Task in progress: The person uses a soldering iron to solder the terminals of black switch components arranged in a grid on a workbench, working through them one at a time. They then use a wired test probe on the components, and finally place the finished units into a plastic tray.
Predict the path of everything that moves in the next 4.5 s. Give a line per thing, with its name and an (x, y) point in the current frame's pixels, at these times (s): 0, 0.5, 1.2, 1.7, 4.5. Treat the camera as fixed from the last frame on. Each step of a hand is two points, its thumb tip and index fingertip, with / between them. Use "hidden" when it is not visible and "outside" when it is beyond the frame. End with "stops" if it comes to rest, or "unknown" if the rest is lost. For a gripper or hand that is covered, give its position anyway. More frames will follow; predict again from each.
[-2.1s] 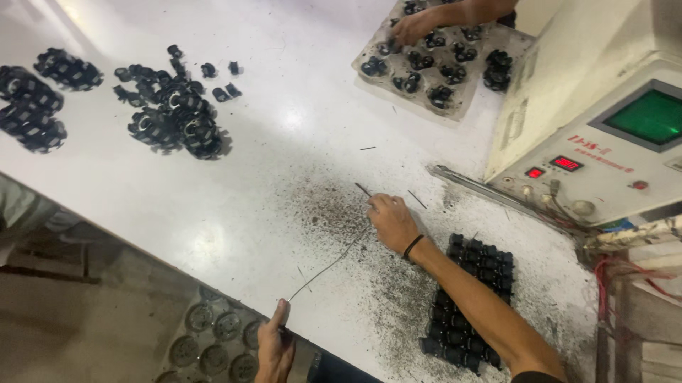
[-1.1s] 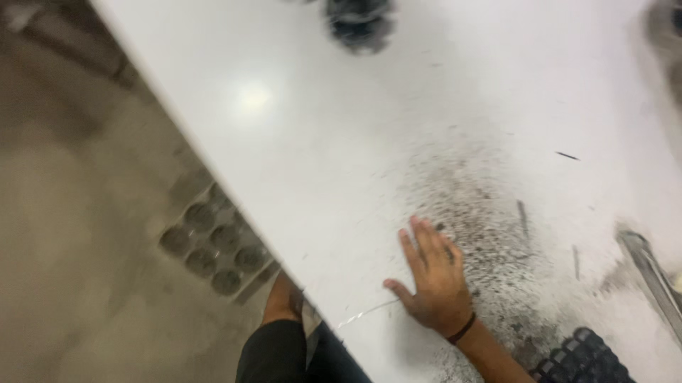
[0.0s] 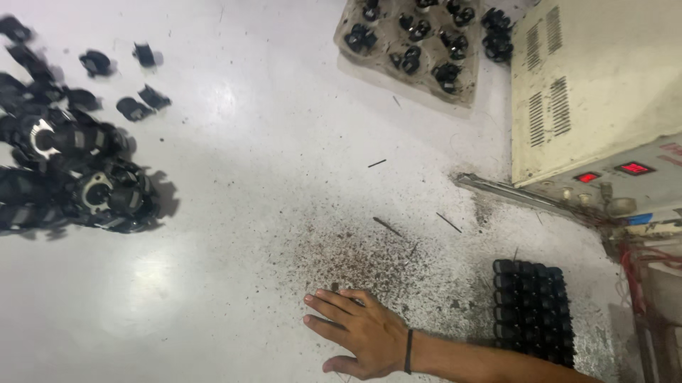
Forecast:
batch of black switch components: (532, 312) (532, 312) (513, 348) (520, 345) (496, 343)
left hand: (234, 337)/(217, 331) (207, 356)/(168, 352) (507, 273)/(481, 231) (501, 357)/(463, 302) (528, 291)/(509, 256)
right hand: (326, 368)/(309, 318) (349, 335)/(331, 300) (541, 273)/(513, 245) (545, 353)/(517, 308) unknown

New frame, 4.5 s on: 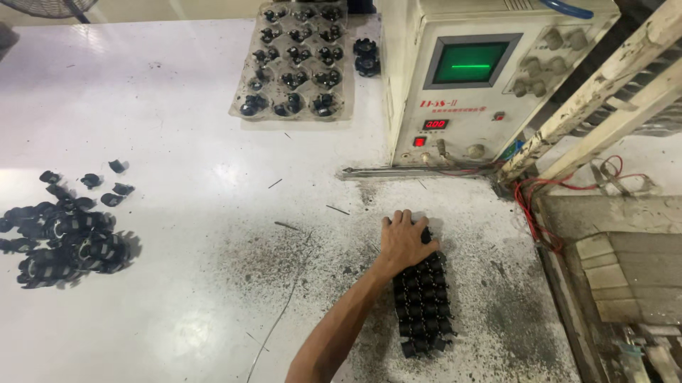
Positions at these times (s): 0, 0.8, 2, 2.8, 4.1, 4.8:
batch of black switch components: (421, 293) (415, 277) (409, 260) stops
handful of black switch components: hidden hidden (374, 271) (358, 281) (328, 264) (333, 280)
handful of black switch components: hidden hidden (479, 301) (487, 296) (352, 259) (358, 278)
left hand: (441, 242)/(425, 217) (422, 258)/(394, 223) (378, 279)/(372, 262) (375, 302)/(358, 260) (339, 260)/(326, 255) (325, 265)/(329, 249)

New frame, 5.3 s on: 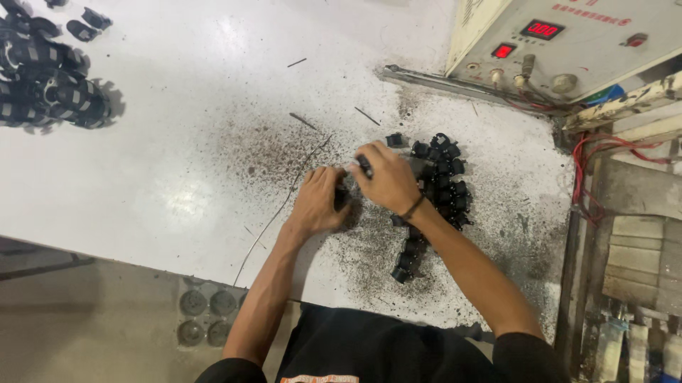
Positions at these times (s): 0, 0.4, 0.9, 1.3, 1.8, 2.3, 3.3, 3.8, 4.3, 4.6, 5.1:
clear plastic tray: hidden hidden hidden hidden hidden hidden (299, 52) (296, 113) stops
handful of black switch components: (340, 197) (340, 197) (325, 198) (332, 208) (300, 162) (287, 154) (291, 101) (302, 165) (277, 173) stops
handful of black switch components: (364, 165) (351, 147) hidden hidden hidden hidden (357, 155) (333, 188) stops
handful of black switch components: hidden hidden hidden hidden hidden hidden hidden hidden (392, 146) (345, 113) (349, 129)
left hand: (350, 205)/(343, 172) (344, 202)/(341, 178) (336, 210)/(332, 195) (336, 200)/(330, 198) (308, 153)/(301, 148) (300, 148)/(295, 146) (299, 97)/(294, 103) (308, 165)/(299, 164) (332, 207)/(321, 188) (408, 277)/(404, 241) (409, 281)/(404, 240)
right hand: (349, 164)/(356, 156) (336, 165)/(332, 143) (327, 171)/(331, 152) (334, 162)/(335, 154) (344, 159)/(342, 148) (346, 160)/(343, 147) (346, 155)/(345, 150) (339, 180)/(335, 164) (384, 150)/(386, 135) (342, 119)/(344, 109) (419, 136)/(428, 119)

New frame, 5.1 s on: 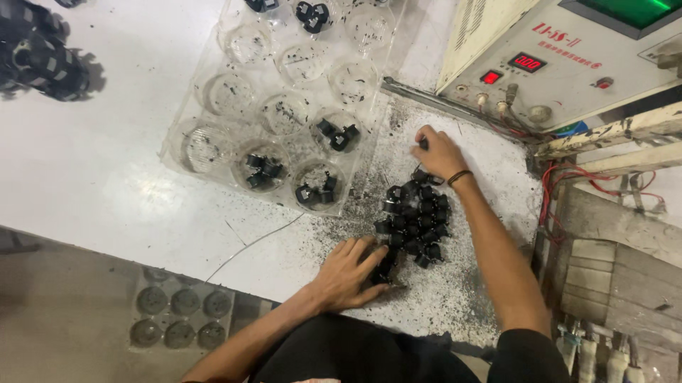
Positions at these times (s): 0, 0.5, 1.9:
handful of black switch components: (424, 144) (352, 85) (352, 85)
left hand: (385, 288)/(383, 247) (384, 279)/(380, 241) (396, 290)/(398, 254)
right hand: (404, 149)/(414, 134) (357, 105)/(356, 84) (376, 201)/(373, 184)

